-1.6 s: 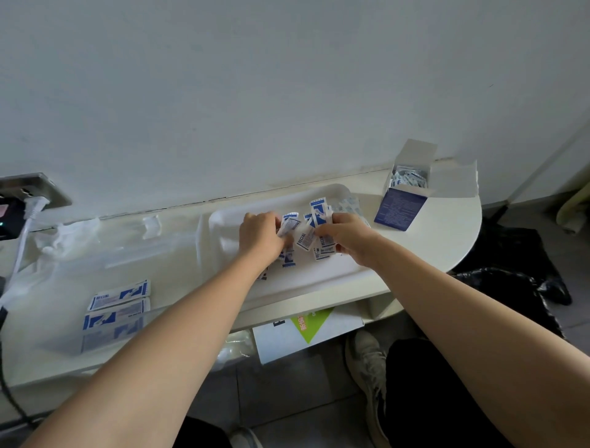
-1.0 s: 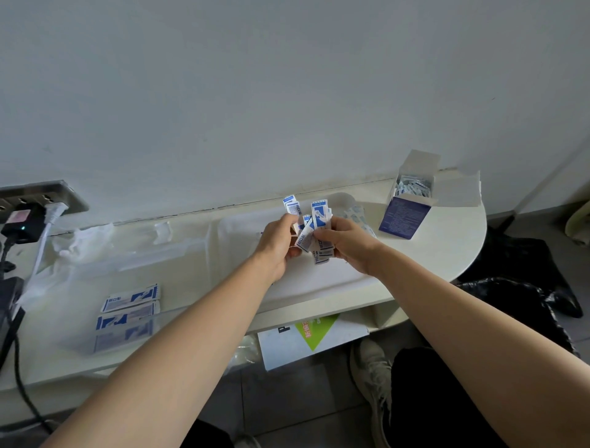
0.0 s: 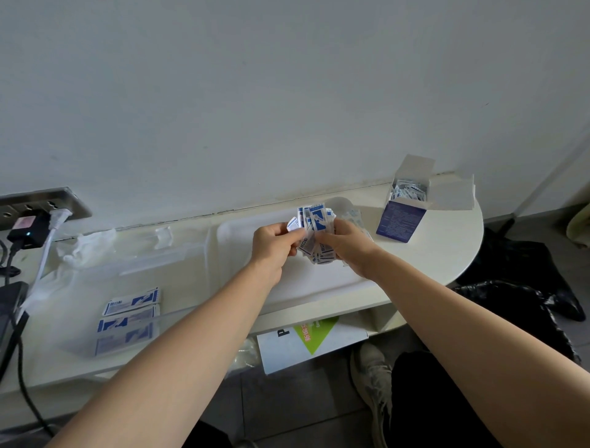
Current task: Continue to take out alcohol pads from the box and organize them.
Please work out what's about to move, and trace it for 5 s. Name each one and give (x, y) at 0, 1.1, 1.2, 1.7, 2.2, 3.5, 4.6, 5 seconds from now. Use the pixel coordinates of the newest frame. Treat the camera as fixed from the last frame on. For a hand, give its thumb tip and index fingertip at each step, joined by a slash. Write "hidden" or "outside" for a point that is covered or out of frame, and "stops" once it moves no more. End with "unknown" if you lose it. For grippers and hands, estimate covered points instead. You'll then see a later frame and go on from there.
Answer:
first stack of blue-and-white alcohol pads: (313, 231) (298, 247) (301, 252) (309, 253) (308, 253) (307, 257) (303, 240) (211, 221)
left hand: (304, 232)/(304, 232) (302, 255)/(296, 237) (304, 258)/(299, 245) (298, 241)/(300, 253) (296, 238)/(296, 246) (289, 260)/(294, 252) (291, 239)/(296, 237) (192, 222)/(203, 228)
right hand: (314, 233)/(312, 229) (315, 243)/(313, 242) (310, 249)/(308, 245) (316, 256)/(314, 240) (316, 251)/(316, 246) (325, 257)/(315, 242) (313, 235)/(310, 239) (231, 219)/(217, 224)

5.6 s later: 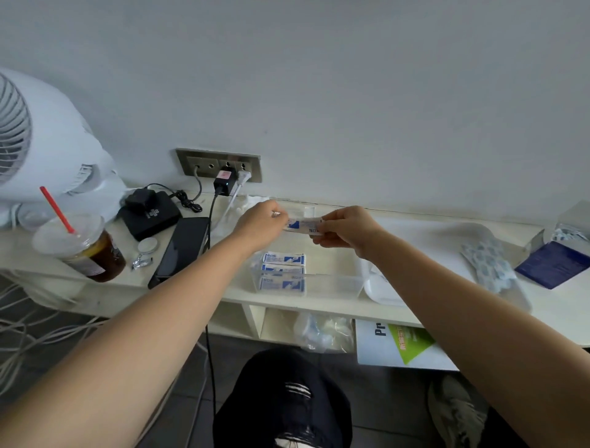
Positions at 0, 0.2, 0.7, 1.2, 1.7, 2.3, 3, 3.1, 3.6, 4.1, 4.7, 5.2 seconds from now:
first stack of blue-and-white alcohol pads: (302, 225) (292, 246) (286, 255) stops
second stack of blue-and-white alcohol pads: (395, 254) (395, 254) (395, 254) (395, 254) (395, 254) (395, 254) (400, 256) (402, 257) (403, 254) (416, 254) (439, 250) (441, 251)
left hand: (284, 214)/(288, 216) (258, 218)/(252, 216) (260, 239)/(256, 237) (259, 240)/(256, 238) (258, 228)/(252, 218) (412, 234)/(413, 225) (395, 272)/(379, 245) (396, 273)/(384, 252) (399, 273)/(385, 253) (422, 268)/(408, 262) (438, 259)/(424, 255) (434, 252)/(423, 250)
right hand: (316, 227)/(317, 226) (309, 247)/(311, 246) (302, 253)/(309, 252) (304, 246)/(311, 254) (307, 245)/(310, 249) (440, 244)/(427, 245) (437, 266)/(427, 266) (435, 266)/(425, 265) (430, 267)/(421, 263) (423, 257)/(418, 263) (432, 249)/(433, 253) (436, 248)/(435, 253)

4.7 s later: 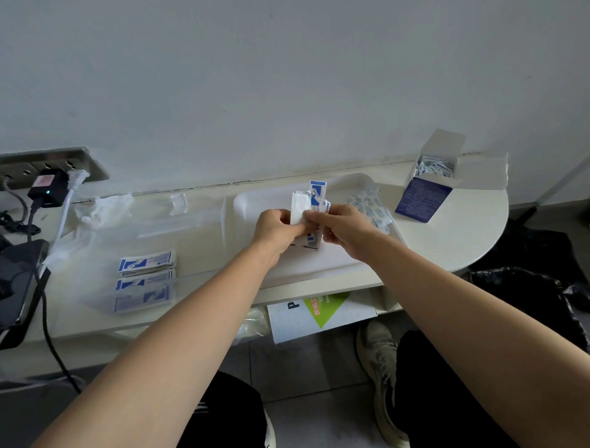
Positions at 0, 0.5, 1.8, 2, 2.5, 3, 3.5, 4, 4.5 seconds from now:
second stack of blue-and-white alcohol pads: (310, 213) (312, 214) (330, 213) (324, 209) (318, 212) (321, 204) (318, 231) (325, 232) (320, 230)
left hand: (315, 222)/(305, 221) (308, 216)/(301, 216) (286, 211)/(296, 209) (299, 212)/(302, 220) (314, 213)/(308, 212) (299, 214)/(289, 182) (308, 232)/(304, 216) (304, 223)/(304, 237) (307, 235)/(307, 222)
right hand: (305, 214)/(307, 218) (311, 211)/(311, 216) (329, 207)/(329, 213) (327, 209)/(328, 216) (316, 208)/(315, 216) (333, 207)/(337, 216) (335, 232)/(330, 224) (339, 234)/(333, 228) (335, 235)/(330, 230)

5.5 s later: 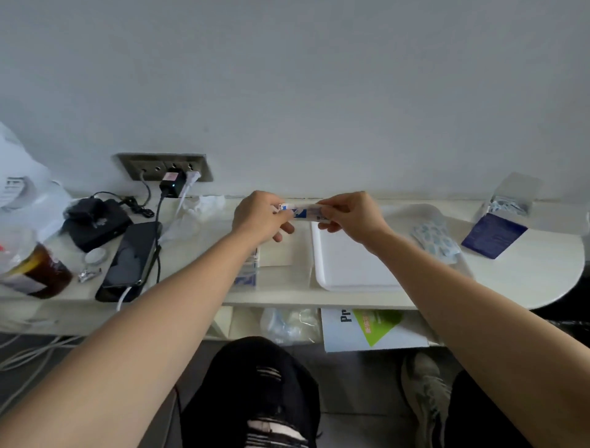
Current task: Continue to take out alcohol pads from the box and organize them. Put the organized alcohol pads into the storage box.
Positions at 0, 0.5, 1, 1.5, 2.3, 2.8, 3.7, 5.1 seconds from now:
second stack of blue-and-white alcohol pads: (305, 212) (232, 261) (233, 267) stops
open purple cardboard pad box: (497, 228) (497, 228) (497, 228) (497, 228) (491, 225) (486, 191) (375, 212) (356, 197)
left hand: (292, 208)/(290, 212) (213, 239)/(200, 228) (201, 245)/(198, 230) (234, 212)/(239, 205) (445, 237)/(445, 227) (461, 224)/(444, 212) (365, 190)/(383, 205) (337, 186)/(356, 193)
right hand: (324, 210)/(319, 207) (246, 255)/(249, 252) (250, 266)/(257, 261) (283, 225)/(276, 227) (513, 223)/(527, 195) (522, 213)/(523, 207) (401, 225)/(402, 216) (438, 192)/(437, 198)

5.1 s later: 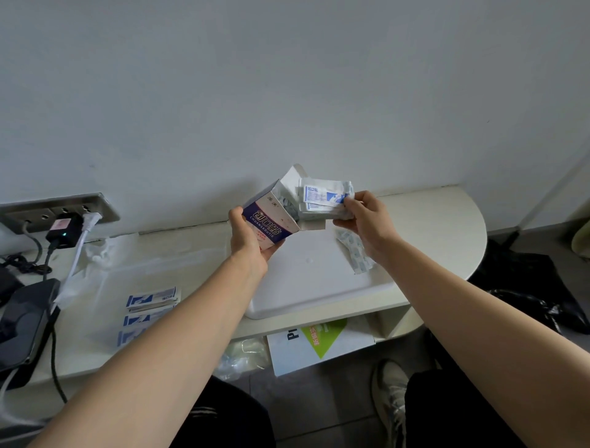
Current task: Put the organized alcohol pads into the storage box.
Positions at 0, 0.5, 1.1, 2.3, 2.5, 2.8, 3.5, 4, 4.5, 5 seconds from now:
open purple cardboard pad box: (273, 214) (242, 197) (281, 213) (412, 218) stops
thick bundle of alcohol pad packets: (325, 199) (324, 235) (305, 267) stops
pale blue patterned packets: hidden (321, 209) (321, 209) (321, 209) (326, 211) (323, 214) (358, 230) (355, 234) hidden hidden
small fan of blue-and-white alcohol pads: hidden hidden hidden hidden hidden hidden (331, 236) (330, 238) (348, 222) (335, 241)
left hand: (246, 208)/(268, 212) (214, 200)/(236, 195) (252, 211)/(279, 207) (319, 229)/(321, 222) (328, 233)/(323, 220) (316, 222)/(321, 209) (321, 234)/(326, 226) (321, 234)/(322, 231) (342, 219)/(344, 220) (306, 273)/(295, 243)
right hand: (346, 199)/(346, 204) (340, 234)/(337, 233) (312, 245)/(317, 217) (367, 239)/(374, 247) (352, 232)/(351, 232) (349, 220)/(347, 225) (372, 240)/(374, 222) (367, 244)/(373, 229) (347, 222)/(350, 230) (338, 242)/(341, 248)

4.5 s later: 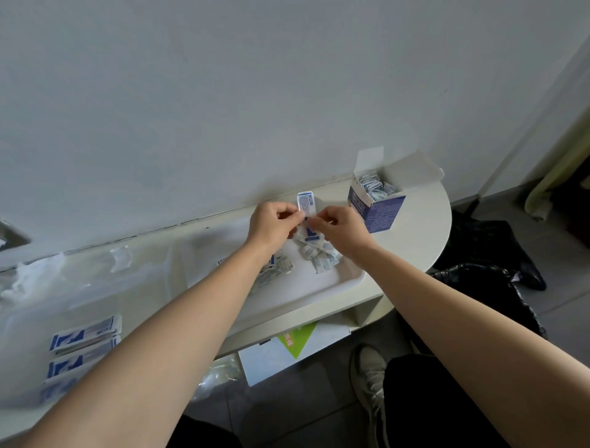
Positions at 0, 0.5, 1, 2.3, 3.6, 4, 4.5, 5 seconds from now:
small fan of blue-and-white alcohol pads: (308, 216) (296, 240) (272, 261) (280, 229) (286, 227) (301, 222) (317, 216) (311, 226)
single white-backed alcohol pad: hidden hidden hidden (257, 243) (260, 228) (260, 241) hidden hidden
left hand: (301, 214)/(303, 215) (267, 278)/(253, 245) (242, 268)/(243, 259) (250, 248)/(252, 246) (266, 235)/(272, 232) (255, 243)/(279, 229) (294, 233)/(313, 218) (252, 278)/(241, 255)
right hand: (306, 217)/(310, 225) (299, 240)/(302, 246) (275, 260)/(275, 261) (279, 230)/(275, 236) (289, 231)/(290, 233) (303, 225)/(292, 229) (321, 224)/(319, 226) (316, 225)/(329, 234)

